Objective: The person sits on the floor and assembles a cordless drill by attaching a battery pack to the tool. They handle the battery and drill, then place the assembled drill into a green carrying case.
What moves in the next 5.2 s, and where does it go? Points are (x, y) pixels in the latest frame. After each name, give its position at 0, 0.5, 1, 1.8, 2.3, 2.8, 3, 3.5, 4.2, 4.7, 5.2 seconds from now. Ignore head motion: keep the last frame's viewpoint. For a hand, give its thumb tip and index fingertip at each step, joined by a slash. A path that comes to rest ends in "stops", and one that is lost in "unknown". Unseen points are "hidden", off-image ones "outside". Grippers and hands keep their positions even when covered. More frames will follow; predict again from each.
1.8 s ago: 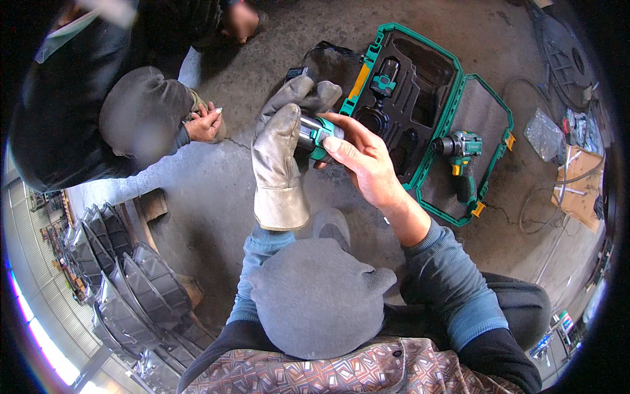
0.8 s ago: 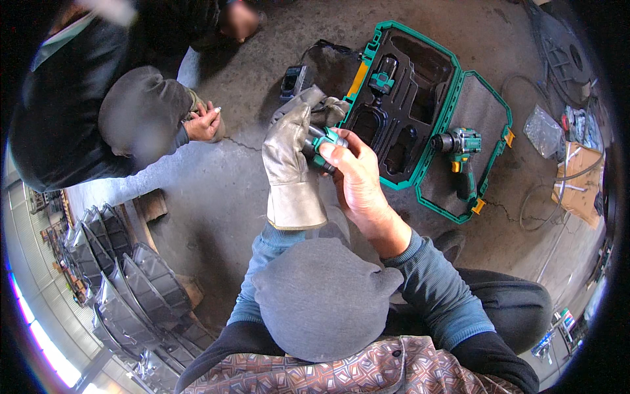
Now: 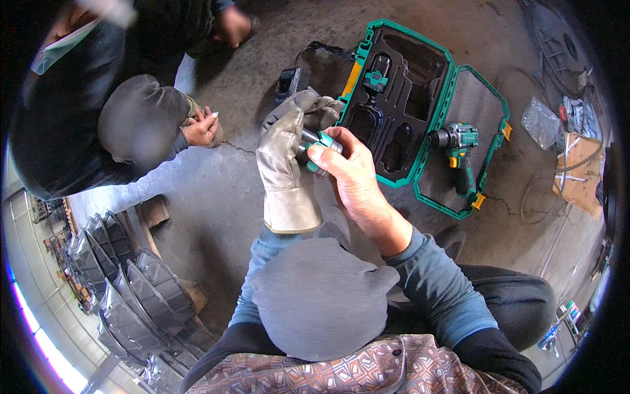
green and black battery pack: (319, 149) (320, 155) (316, 139) (313, 136) (316, 138) (352, 144) (356, 133) (353, 143) (328, 154) (324, 162) (325, 149)
black battery charger with cord: (289, 85) (289, 85) (289, 85) (289, 85) (289, 85) (289, 85) (289, 85) (295, 47) (321, 67) (322, 84) (313, 84)
left hand: (300, 112)/(313, 94) (300, 123)/(310, 108) (297, 114)/(305, 92) (323, 142)/(310, 90) (343, 153)/(319, 102) (276, 125)/(259, 117) (290, 114)/(258, 103) (301, 97)/(265, 76) (299, 137)/(248, 81) (297, 146)/(239, 92) (280, 140)/(226, 88)
right hand: (311, 150)/(315, 136) (316, 155)/(321, 141) (308, 157)/(316, 124) (346, 130)/(324, 120) (338, 124)/(312, 122) (361, 127)/(337, 132) (367, 117)/(343, 123) (361, 122)/(345, 126) (318, 105)/(301, 119) (321, 112)/(294, 122) (335, 132)/(313, 135)

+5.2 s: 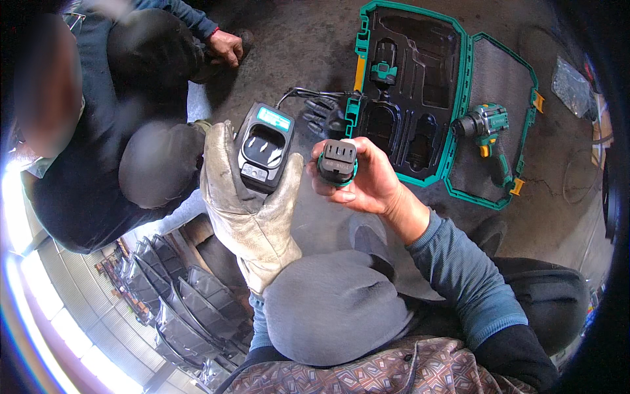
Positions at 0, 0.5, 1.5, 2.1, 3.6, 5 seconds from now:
green and black battery pack: (338, 163) (336, 165) (339, 158) (334, 160) (395, 142) (369, 133)
black battery charger with cord: (265, 147) (271, 148) (273, 146) (259, 145) (288, 152) (298, 146)
left hand: (288, 164)/(217, 132) (293, 166)/(222, 133) (298, 167)/(223, 130) (292, 160)/(218, 129) (319, 171)/(241, 137) (331, 171)/(252, 134)
right hand: (346, 142)/(322, 151) (343, 140)/(314, 154) (348, 136)/(317, 152) (345, 140)/(329, 155) (411, 117)/(369, 124) (384, 115)/(345, 141)

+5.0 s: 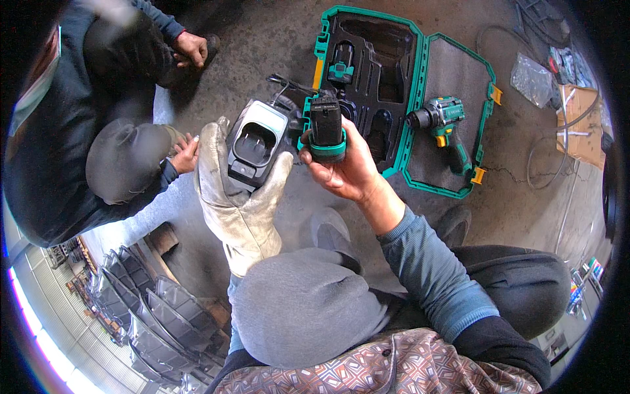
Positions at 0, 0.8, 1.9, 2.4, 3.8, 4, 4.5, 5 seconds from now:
green and black battery pack: (326, 128) (316, 132) (285, 150) (292, 140) (301, 150) (298, 154) (291, 152) (284, 148)
black battery charger with cord: (257, 144) (272, 113) (262, 106) stops
left hand: (289, 164)/(212, 128) (303, 146)/(256, 105) (298, 119)/(299, 96) (329, 144)/(318, 113) unknown
right hand: (341, 111)/(302, 136) (336, 109)/(316, 126) (302, 133)/(285, 136) (306, 140)/(293, 140) (312, 151)/(285, 117) (305, 153)/(286, 118) (303, 158)/(283, 123) (299, 157)/(286, 109)

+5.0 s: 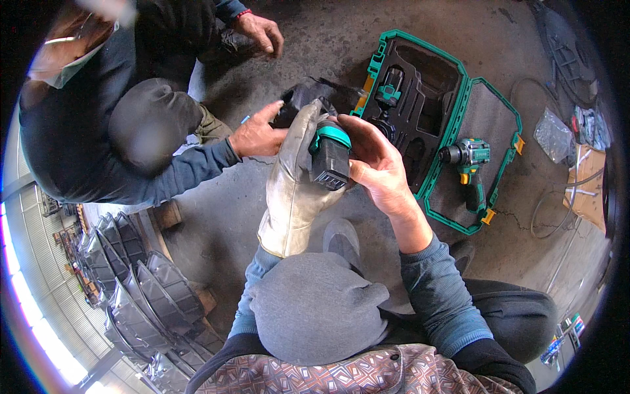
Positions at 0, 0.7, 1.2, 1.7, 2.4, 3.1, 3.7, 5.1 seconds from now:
green and black battery pack: (331, 155) (323, 165) (319, 171) (316, 172) (308, 168) (320, 176) (329, 186) (329, 181)
left hand: (350, 172)/(315, 111) (341, 180)/(310, 128) (332, 179)/(303, 139) (331, 181)/(301, 140) (336, 182)/(307, 138) (339, 161)/(339, 138) (334, 161)/(338, 150) (327, 147)/(337, 140)
right hand: (344, 167)/(339, 118) (341, 163)/(332, 131) (334, 173)/(334, 133) (332, 173)/(333, 133) (343, 163)/(327, 137) (315, 198)/(322, 168) (318, 207)/(323, 173) (319, 201)/(327, 166)

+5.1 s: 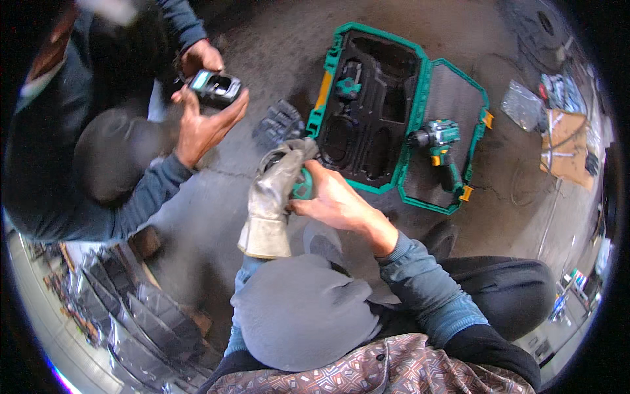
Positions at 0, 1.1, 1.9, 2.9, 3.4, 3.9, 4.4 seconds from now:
green and black battery pack: (300, 183) (340, 121) (327, 132) (334, 125) (340, 136) (336, 161) (316, 185)
left hand: (294, 149)/(303, 141) (297, 143)/(289, 127) (302, 152)/(271, 125) (276, 200)/(258, 183) (275, 210)/(261, 196) (273, 220)/(262, 210) (270, 230)/(263, 222)
right hand: (294, 204)/(297, 168) (357, 113)/(322, 123) (353, 118)/(305, 123) (359, 113)/(313, 118) (360, 129)/(327, 133) (356, 147)/(332, 158) (331, 168)/(313, 184)

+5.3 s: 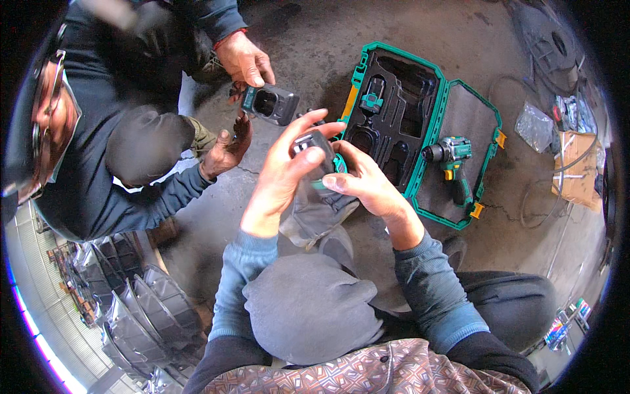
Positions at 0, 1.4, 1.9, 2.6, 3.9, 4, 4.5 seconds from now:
green and black battery pack: (318, 158) (322, 154) (316, 156) (316, 152) (314, 142) (324, 148) (351, 200)
left hand: (318, 149)/(325, 119) (290, 122)/(315, 130) (293, 127)/(315, 135) (284, 119)/(303, 124) (336, 156)/(322, 144) (337, 165)/(323, 149) (354, 229)/(354, 190)
right hand: (325, 179)/(318, 149) (337, 156)/(325, 159) (322, 159)/(324, 160) (327, 160)/(317, 152) (345, 158)/(342, 135) (345, 145)/(350, 126) (360, 216)/(362, 190)

